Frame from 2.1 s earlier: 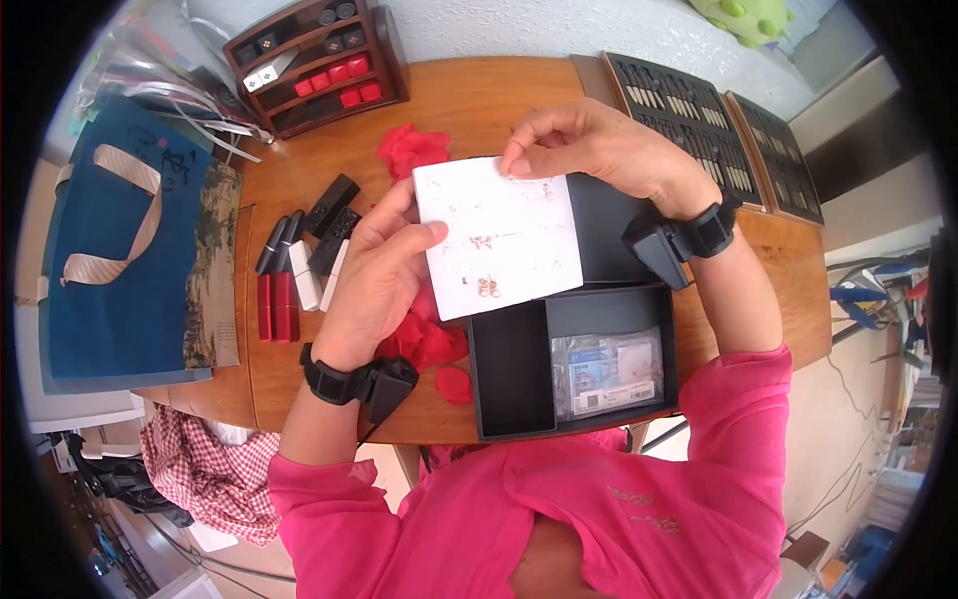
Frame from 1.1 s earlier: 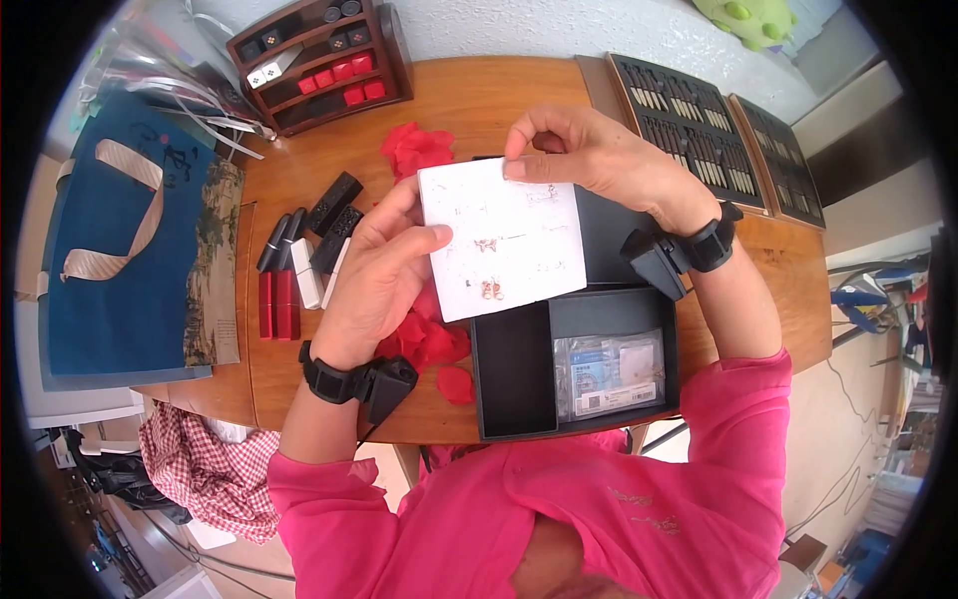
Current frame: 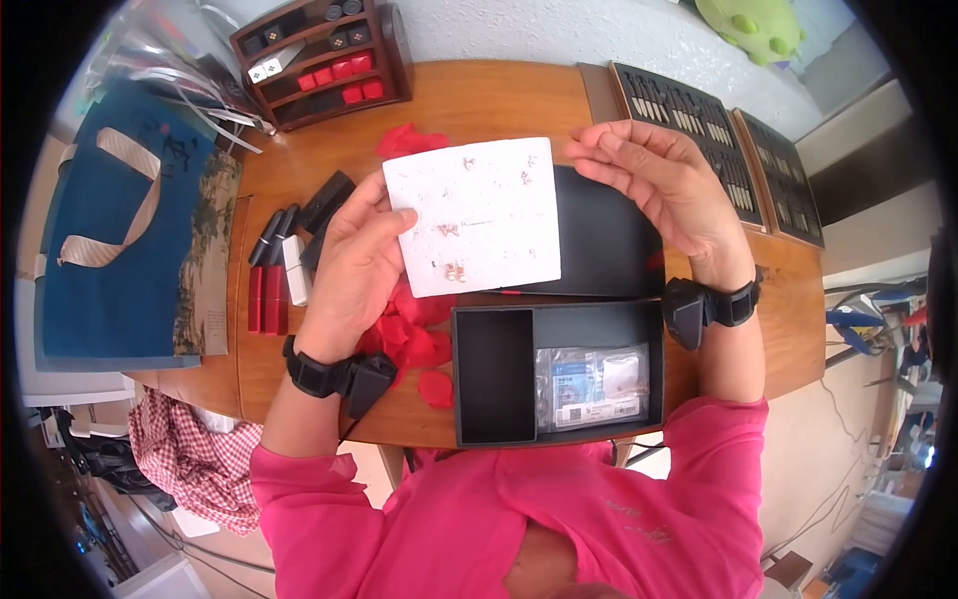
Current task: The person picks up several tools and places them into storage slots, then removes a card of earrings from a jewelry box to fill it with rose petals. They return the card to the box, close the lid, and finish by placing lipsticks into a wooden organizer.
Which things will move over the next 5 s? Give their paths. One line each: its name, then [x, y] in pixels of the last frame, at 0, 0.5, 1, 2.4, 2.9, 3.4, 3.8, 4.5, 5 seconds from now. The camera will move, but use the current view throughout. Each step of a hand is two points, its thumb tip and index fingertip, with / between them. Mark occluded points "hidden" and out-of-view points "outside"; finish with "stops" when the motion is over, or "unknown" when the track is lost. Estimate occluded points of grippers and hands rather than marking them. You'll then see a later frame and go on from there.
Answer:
white foam earring card: [474, 216] [478, 219] [491, 228] [518, 251] [519, 252] [520, 253] [520, 254] [527, 258] [516, 239]
small rose-gold stud earring: [469, 163] [475, 167] [495, 174] [528, 184] [529, 186] [531, 189] [532, 190] [543, 199] [516, 177]
small rose-gold stud earring: [575, 138] [578, 146] [563, 167] [546, 186] [548, 187] [548, 191] [547, 194] [554, 200] [533, 185]
left hand: [406, 212]/[420, 164] [412, 216]/[418, 164] [424, 226]/[431, 171] [458, 240]/[457, 181] unknown
right hand: [613, 134]/[584, 136] [601, 142]/[574, 139] [581, 172]/[568, 157] [566, 185]/[548, 179] [567, 184]/[549, 182] [566, 190]/[548, 186] [565, 194]/[551, 191] [561, 201]/[567, 189] [574, 178]/[556, 167]

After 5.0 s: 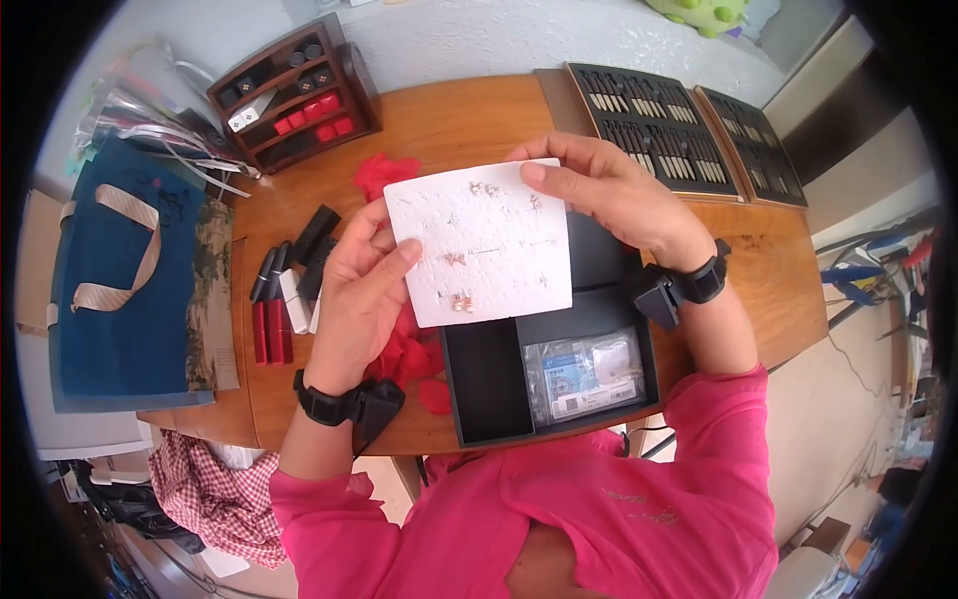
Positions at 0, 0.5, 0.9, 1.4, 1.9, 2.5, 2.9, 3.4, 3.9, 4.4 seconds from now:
white foam earring card: [481, 243] [501, 261] [505, 262] [296, 181] [308, 179] [327, 186] [398, 205] [427, 222] [431, 227] [434, 228]
small rose-gold stud earring: [474, 187] [382, 169] [315, 161] [248, 158] [259, 150] [288, 152] [374, 155] [414, 170] [423, 176] [428, 178]
small rose-gold stud earring: [491, 192] [395, 168] [325, 156] [255, 150] [267, 145] [298, 147] [388, 154] [428, 172] [437, 177] [440, 179]
pearl stud earring: hidden hidden hidden [442, 215] [434, 208] [433, 209] [479, 202] [549, 194] [544, 192] [541, 178]
left hand: [411, 244]/[409, 193] [432, 259]/[428, 202] [438, 264]/[433, 207] [243, 226]/[261, 191] [248, 220]/[263, 195] [270, 214]/[276, 193] [327, 212]/[333, 189] [363, 218]/[363, 193] [369, 220]/[366, 193] [373, 221]/[371, 192]
right hand: [521, 178]/[509, 172] [517, 217]/[511, 198] [519, 217]/[515, 203] [568, 140]/[551, 139] [452, 214]/[453, 201] [457, 208]/[459, 203] [537, 186]/[528, 182] [559, 176]/[538, 177] [556, 177]/[534, 178] [565, 165]/[549, 171]

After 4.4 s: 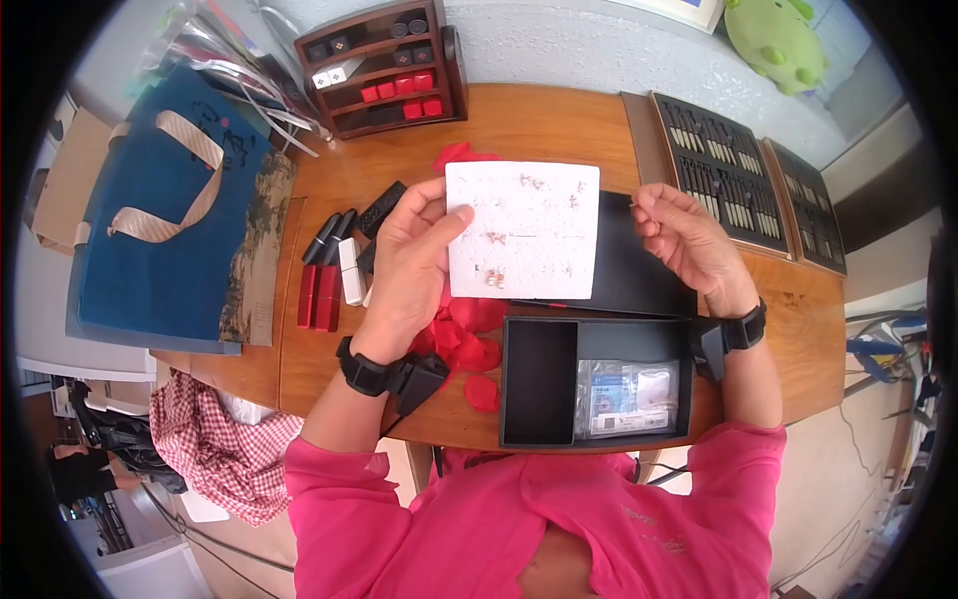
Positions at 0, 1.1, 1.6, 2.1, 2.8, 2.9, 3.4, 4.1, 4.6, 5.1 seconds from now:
pearl stud earring: [633, 205] [500, 190] [496, 189] [497, 192] [474, 177] [475, 177] [479, 180] [485, 182] stops
pearl stud earring: hidden hidden hidden hidden hidden hidden [620, 194] [578, 202] [520, 179] [512, 155]
left hand: [464, 210]/[464, 181] [477, 217]/[476, 186] [479, 218]/[478, 188] [484, 220]/[478, 186] [459, 205]/[459, 179] [459, 204]/[457, 178] [463, 206]/[461, 180] [469, 210]/[466, 182] stops
right hand: [652, 197]/[635, 199] [518, 190]/[514, 179] [512, 188]/[505, 181] [508, 190]/[506, 185] [630, 158]/[605, 150] [642, 180]/[615, 172] [636, 194]/[615, 196] [597, 198]/[573, 194] [535, 182]/[522, 174] [523, 158]/[514, 152]

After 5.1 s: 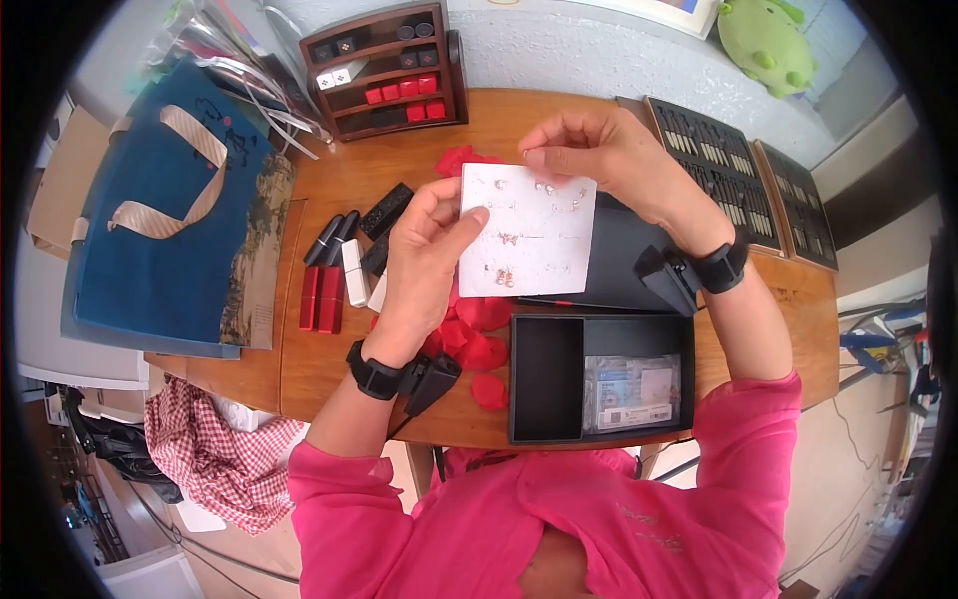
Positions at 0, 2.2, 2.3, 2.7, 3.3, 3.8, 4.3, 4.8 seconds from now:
pearl stud earring: [522, 156] [499, 177] stops
right hand: [533, 159]/[523, 153] [515, 172]/[502, 169] [516, 172]/[501, 169] [518, 174]/[505, 171] [514, 176]/[501, 171] [507, 182]/[510, 168] [506, 187]/[503, 178] [514, 174]/[505, 168]

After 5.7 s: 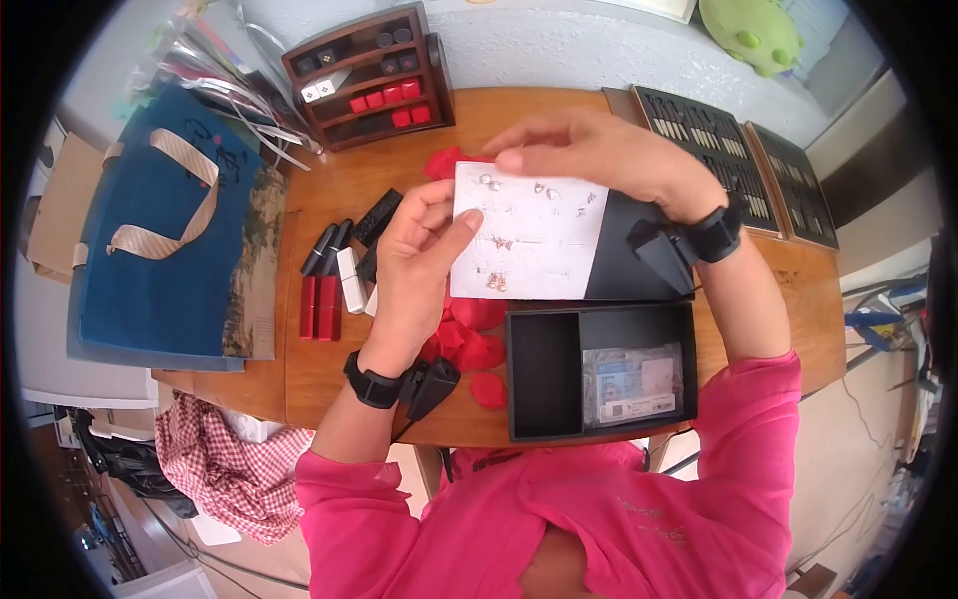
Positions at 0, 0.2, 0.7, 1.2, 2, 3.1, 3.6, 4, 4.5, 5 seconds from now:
white foam earring card: [527, 232] [513, 219] [514, 223] [517, 225] [498, 212] [450, 191] [452, 190] [457, 192] [471, 199] [484, 205]
small rose-gold stud earring: [539, 187] [517, 172] [520, 171] [527, 174] [491, 160] [431, 138] [433, 140] [439, 142] [458, 149] [473, 154]
small rose-gold stud earring: [551, 192] [529, 174] [533, 175] [536, 178] [504, 163] [444, 138] [447, 140] [452, 143] [470, 152] [488, 156]
pearl stud earring: [494, 186] [472, 175] [476, 175] [484, 177] [448, 168] [386, 155] [391, 157] [397, 159] [416, 163] [433, 164]
pearl stud earring: [484, 180] [462, 169] [466, 168] [475, 171] [439, 164] [381, 154] [385, 155] [391, 157] [409, 161] [423, 161]
small gold stud earring: hidden hidden hidden hidden hidden [520, 258] [523, 250] [573, 223] [616, 175] [578, 209]
left hand: [473, 215]/[467, 183] [457, 205]/[452, 178] [460, 207]/[455, 181] [465, 208]/[459, 181] [436, 200]/[433, 183] [385, 183]/[387, 171] [389, 183]/[390, 170] [392, 184]/[395, 171] [410, 189]/[413, 177] [421, 190]/[422, 177]
right hand: [502, 165]/[498, 164] [567, 133]/[555, 131] [576, 180]/[576, 191] [577, 180]/[569, 189] [579, 171]/[567, 175] [528, 255]/[524, 242] [543, 251]/[535, 244] [579, 211]/[566, 214] [623, 164]/[608, 168] [590, 212]/[577, 202]

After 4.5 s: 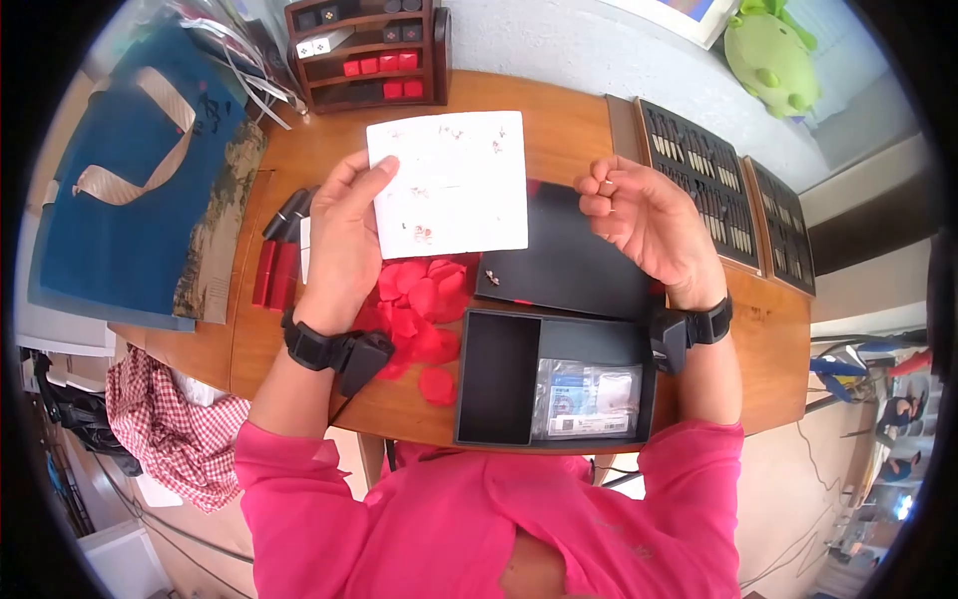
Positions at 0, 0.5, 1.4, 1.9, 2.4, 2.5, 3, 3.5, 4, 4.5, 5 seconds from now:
white foam earring card: [449, 183] [461, 192] [465, 195] [477, 204] [478, 204] [479, 204] [481, 205] [483, 203] [489, 210] [500, 207] [498, 205]
small rose-gold stud earring: [445, 129] [460, 136] [467, 139] [481, 148] [486, 147] [486, 147] [492, 147] [491, 148] [502, 155] [503, 151] [498, 148]
small rose-gold stud earring: [457, 133] [474, 141] [481, 144] [495, 152] [500, 153] [501, 153] [506, 153] [504, 152] [517, 162] [518, 157] [513, 153]
pearl stud earring: [398, 136] [415, 140] [420, 142] [433, 148] [438, 149] [439, 149] [443, 150] stops
pearl stud earring: [391, 133] [405, 135] [409, 137] [422, 143] [426, 143] [427, 144] [430, 144] stops
small gold stud earring: [608, 183] [561, 212] [556, 210] [552, 212] [546, 208] [546, 208] [547, 203] [546, 203] [551, 211] [562, 206] [559, 208]
left hand: [386, 163]/[392, 151] [397, 165]/[401, 152] [400, 170]/[404, 153] [413, 174]/[414, 159] [415, 177]/[416, 158] [416, 177]/[418, 158] [419, 179]/[420, 158] [419, 180]/[420, 157] [427, 187]/[428, 161] [459, 213]/[461, 177] [456, 209]/[461, 171]
right hand: [617, 173]/[601, 174] [574, 217]/[561, 204] [570, 215]/[562, 206] [564, 215]/[555, 204] [560, 212]/[551, 200] [560, 211]/[552, 199] [561, 206]/[554, 198] [556, 205]/[557, 194] [556, 210]/[556, 207] [567, 203]/[564, 204] [564, 207]/[558, 200]

